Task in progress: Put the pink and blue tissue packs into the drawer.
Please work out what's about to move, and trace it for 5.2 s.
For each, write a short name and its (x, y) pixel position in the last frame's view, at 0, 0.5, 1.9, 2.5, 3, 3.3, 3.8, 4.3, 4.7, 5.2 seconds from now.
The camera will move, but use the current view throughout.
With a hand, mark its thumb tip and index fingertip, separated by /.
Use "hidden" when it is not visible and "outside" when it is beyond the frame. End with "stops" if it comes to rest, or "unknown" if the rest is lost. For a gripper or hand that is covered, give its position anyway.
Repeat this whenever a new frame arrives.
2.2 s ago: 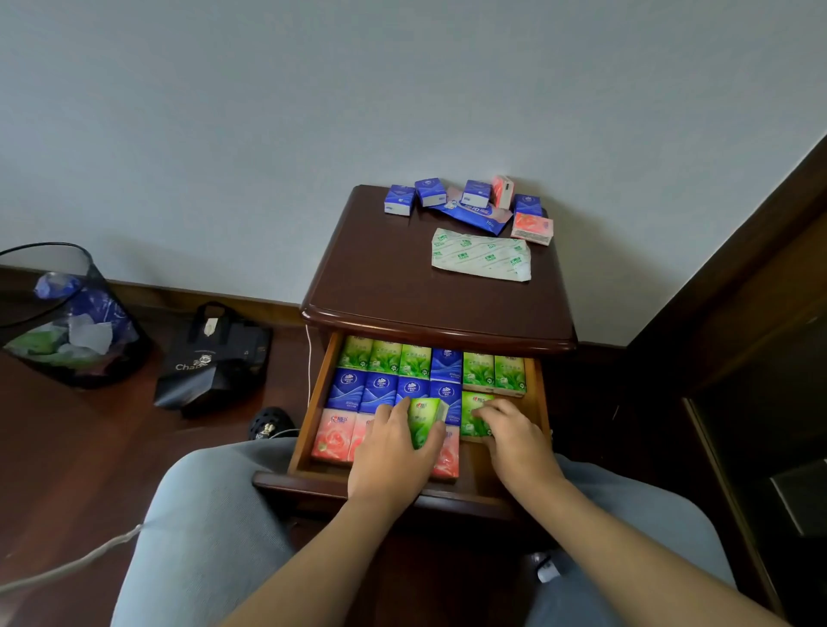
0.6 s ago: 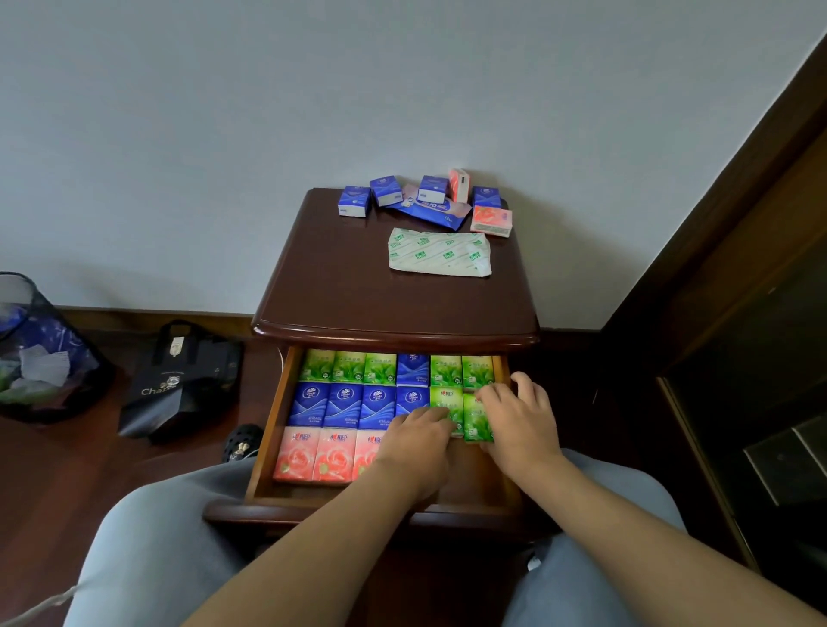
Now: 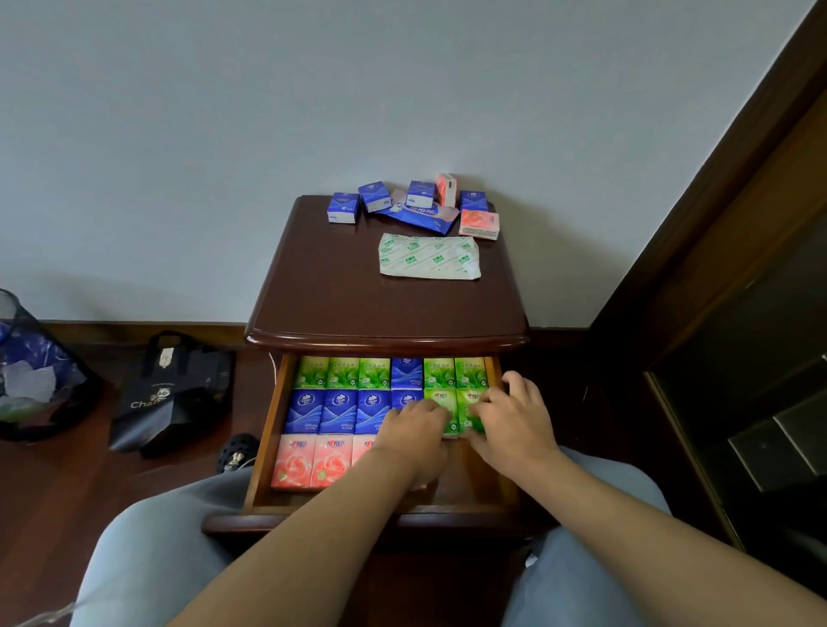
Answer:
pink pocket tissue pack: (479, 224) (479, 224) (412, 265) (412, 264) (416, 315) (445, 452) (444, 459) stops
blue pocket tissue pack: (342, 207) (342, 207) (342, 207) (345, 214) (341, 312) (378, 394) (386, 428) (392, 429) (412, 392) (487, 452)
left hand: (441, 437)/(448, 410) (413, 305)/(404, 298) (357, 240)/(344, 212) (350, 229)/(336, 208) (353, 334)/(332, 308) (388, 418)/(367, 390) (395, 452)/(372, 415) (403, 456)/(374, 413) (410, 403)/(408, 382) (444, 462)/(454, 439)
right hand: (465, 426)/(477, 412) (484, 281)/(503, 270) (408, 281)/(411, 261) (406, 283)/(417, 256) (419, 340)/(425, 304) (447, 482)/(456, 456) (447, 483)/(442, 448) (433, 449)/(437, 446) (433, 411)/(424, 369) (478, 483)/(477, 415)

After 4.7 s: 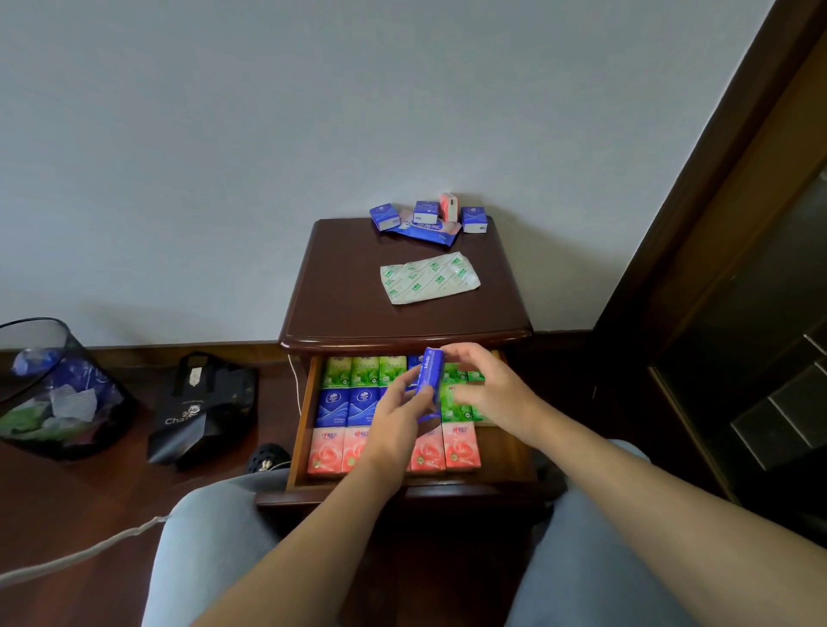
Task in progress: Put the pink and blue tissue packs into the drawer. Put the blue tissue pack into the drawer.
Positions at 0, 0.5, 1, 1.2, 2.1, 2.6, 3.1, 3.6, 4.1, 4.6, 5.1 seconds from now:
blue pocket tissue pack: (429, 378) (498, 431) (494, 442) (493, 442) (495, 435) stops
blue pocket tissue pack: (474, 220) (474, 220) (474, 220) (474, 220) (474, 220) (474, 220) (480, 231) (462, 251) (464, 250) (479, 248) (379, 396)
blue pocket tissue pack: (425, 212) (425, 212) (425, 212) (425, 212) (425, 212) (425, 212) (425, 212) (425, 212) (425, 205) (353, 255) (277, 387)
left hand: (428, 388)/(424, 371) (460, 441)/(468, 422) (435, 455)/(460, 434) (436, 454)/(461, 431) (439, 326)/(437, 313) (436, 284)/(437, 267) (436, 286)/(437, 265) (427, 222)/(411, 207) (430, 215)/(407, 196) (359, 273)/(330, 241) (296, 412)/(262, 391)
right hand: (448, 392)/(438, 358) (492, 458)/(488, 401) (494, 462)/(490, 427) (492, 461)/(492, 436) (490, 317)/(498, 305) (472, 234)/(475, 215) (478, 242)/(489, 232) (456, 258)/(472, 248) (458, 256)/(474, 249) (476, 254)/(496, 239) (375, 386)/(381, 386)

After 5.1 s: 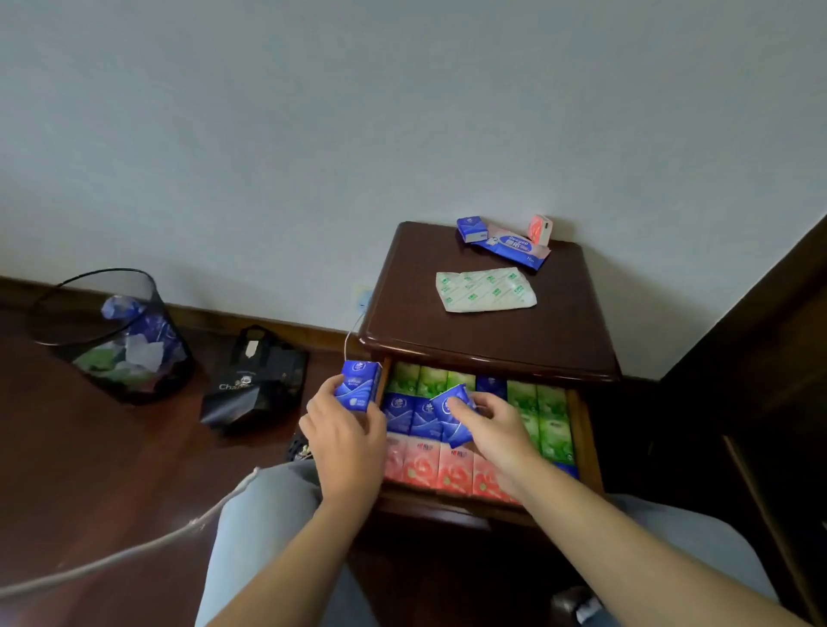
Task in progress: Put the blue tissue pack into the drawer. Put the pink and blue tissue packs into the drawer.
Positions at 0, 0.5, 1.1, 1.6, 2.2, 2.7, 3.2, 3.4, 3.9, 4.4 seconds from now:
blue pocket tissue pack: (454, 414) (406, 393) (402, 386) stops
blue pocket tissue pack: (358, 385) (358, 401) (356, 396) (422, 389) (437, 396) stops
left hand: (371, 413)/(343, 386) (373, 426)/(344, 400) (375, 420)/(339, 394) (406, 402)/(421, 397) (415, 433)/(414, 387) (415, 434)/(414, 389) (411, 406)/(414, 384) (437, 350)/(438, 336) (499, 307)/(494, 289) (497, 296)/(489, 275)
right hand: (451, 402)/(455, 403) (408, 389)/(415, 392) (415, 375)/(418, 392) (425, 387)/(416, 397) (440, 389)/(451, 394) (436, 390)/(449, 388) (454, 383)/(458, 401) (502, 344)/(513, 380) (538, 261)/(537, 251) (537, 243)/(541, 221)

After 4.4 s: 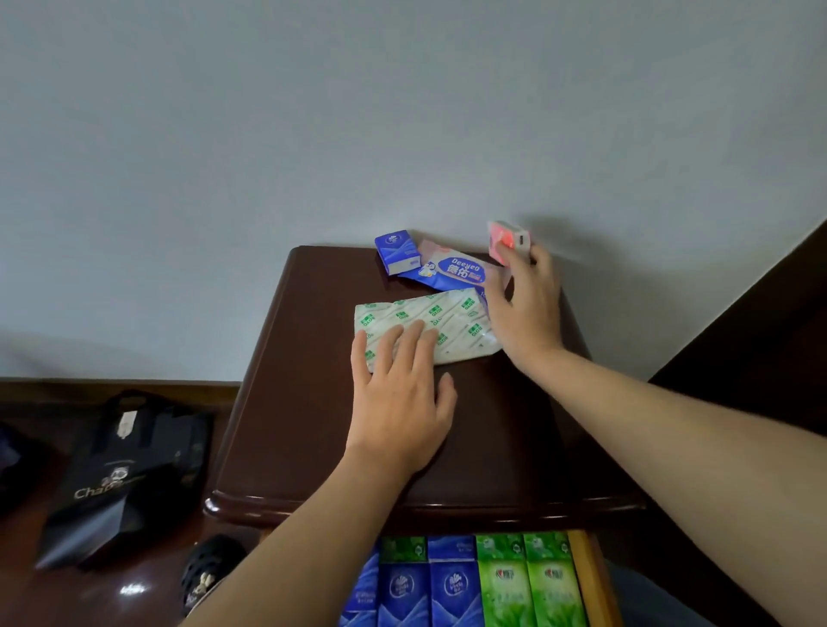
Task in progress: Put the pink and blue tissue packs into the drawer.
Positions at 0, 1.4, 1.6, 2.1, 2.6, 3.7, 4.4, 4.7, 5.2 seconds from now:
blue pocket tissue pack: (398, 252) (398, 242) (400, 251) (257, 511) outside outside outside outside outside
pink pocket tissue pack: (508, 242) (508, 337) (510, 339) (446, 609) outside hidden outside outside outside
left hand: (443, 375)/(427, 334) (395, 248)/(381, 233) (403, 260)/(377, 240) (248, 532)/(213, 523) outside outside outside outside outside
right hand: (494, 273)/(497, 238) (493, 335)/(520, 317) (488, 335)/(522, 322) (440, 587)/(468, 540) outside outside outside/(388, 619) outside/(372, 620) outside/(373, 594)

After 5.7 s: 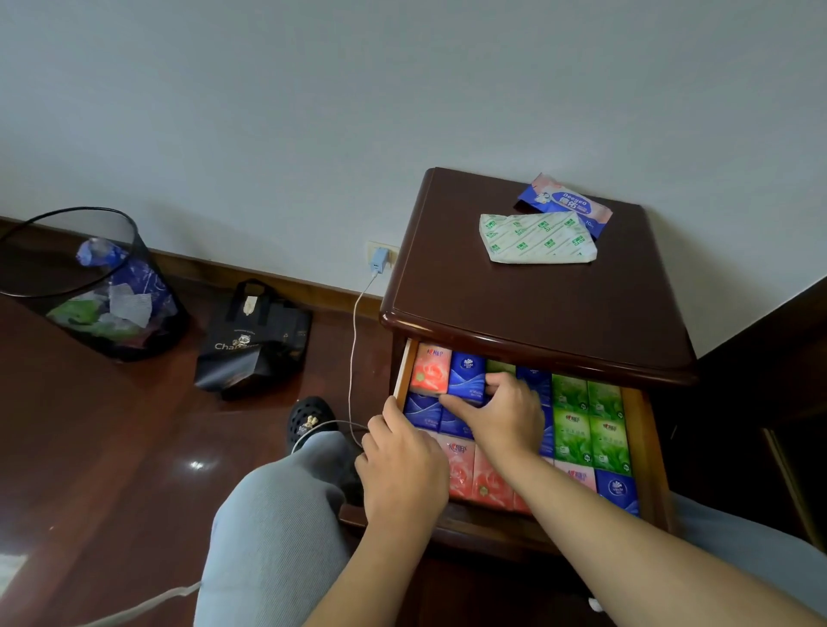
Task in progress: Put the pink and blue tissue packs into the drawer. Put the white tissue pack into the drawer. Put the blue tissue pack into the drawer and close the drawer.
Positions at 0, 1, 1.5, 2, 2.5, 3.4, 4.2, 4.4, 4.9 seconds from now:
white tissue pack with green print: (538, 238) (538, 238) (548, 257) (541, 396) (546, 426) (556, 388) stops
left hand: (419, 425)/(390, 394) (519, 287)/(510, 242) (514, 268)/(502, 245) (504, 414)/(489, 367) (520, 442)/(495, 399) (538, 430)/(508, 378) (560, 309)/(558, 295) (547, 293)/(519, 257) (548, 283)/(522, 250)
right hand: (439, 392)/(480, 383) (591, 317)/(599, 299) (587, 318)/(617, 283) (609, 406)/(639, 379) (592, 473)/(601, 453) (590, 410)/(593, 409) (621, 311)/(625, 295) (587, 295)/(620, 256) (553, 219)/(574, 197)

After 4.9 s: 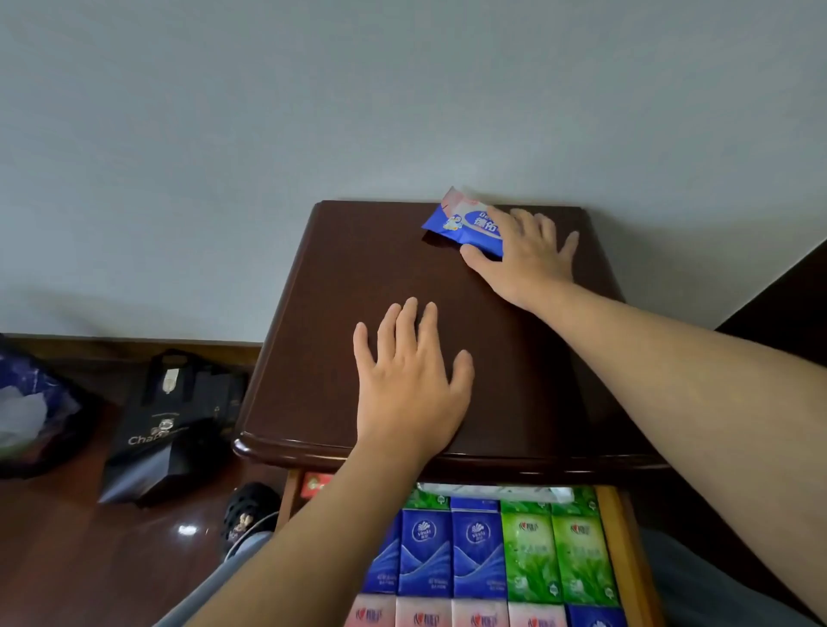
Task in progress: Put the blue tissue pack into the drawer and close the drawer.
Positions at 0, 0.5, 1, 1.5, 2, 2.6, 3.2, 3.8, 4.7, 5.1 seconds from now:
blue and pink wet wipes pack: (476, 225) (518, 498) outside outside outside outside hidden hidden hidden hidden
wooden drawer full of pocket tissues: (452, 562) (452, 562) (452, 562) (453, 609) (456, 601) (454, 523) (454, 468) (453, 460) (455, 472) (455, 472)
left hand: (461, 349)/(426, 303) (482, 523)/(483, 461) outside/(446, 585) outside outside outside (409, 602)/(412, 503) (410, 582)/(408, 483) outside outside
right hand: (467, 248)/(493, 212) (517, 554)/(537, 445) outside/(514, 561) outside outside outside (545, 597)/(546, 513) (524, 570)/(534, 481) outside outside

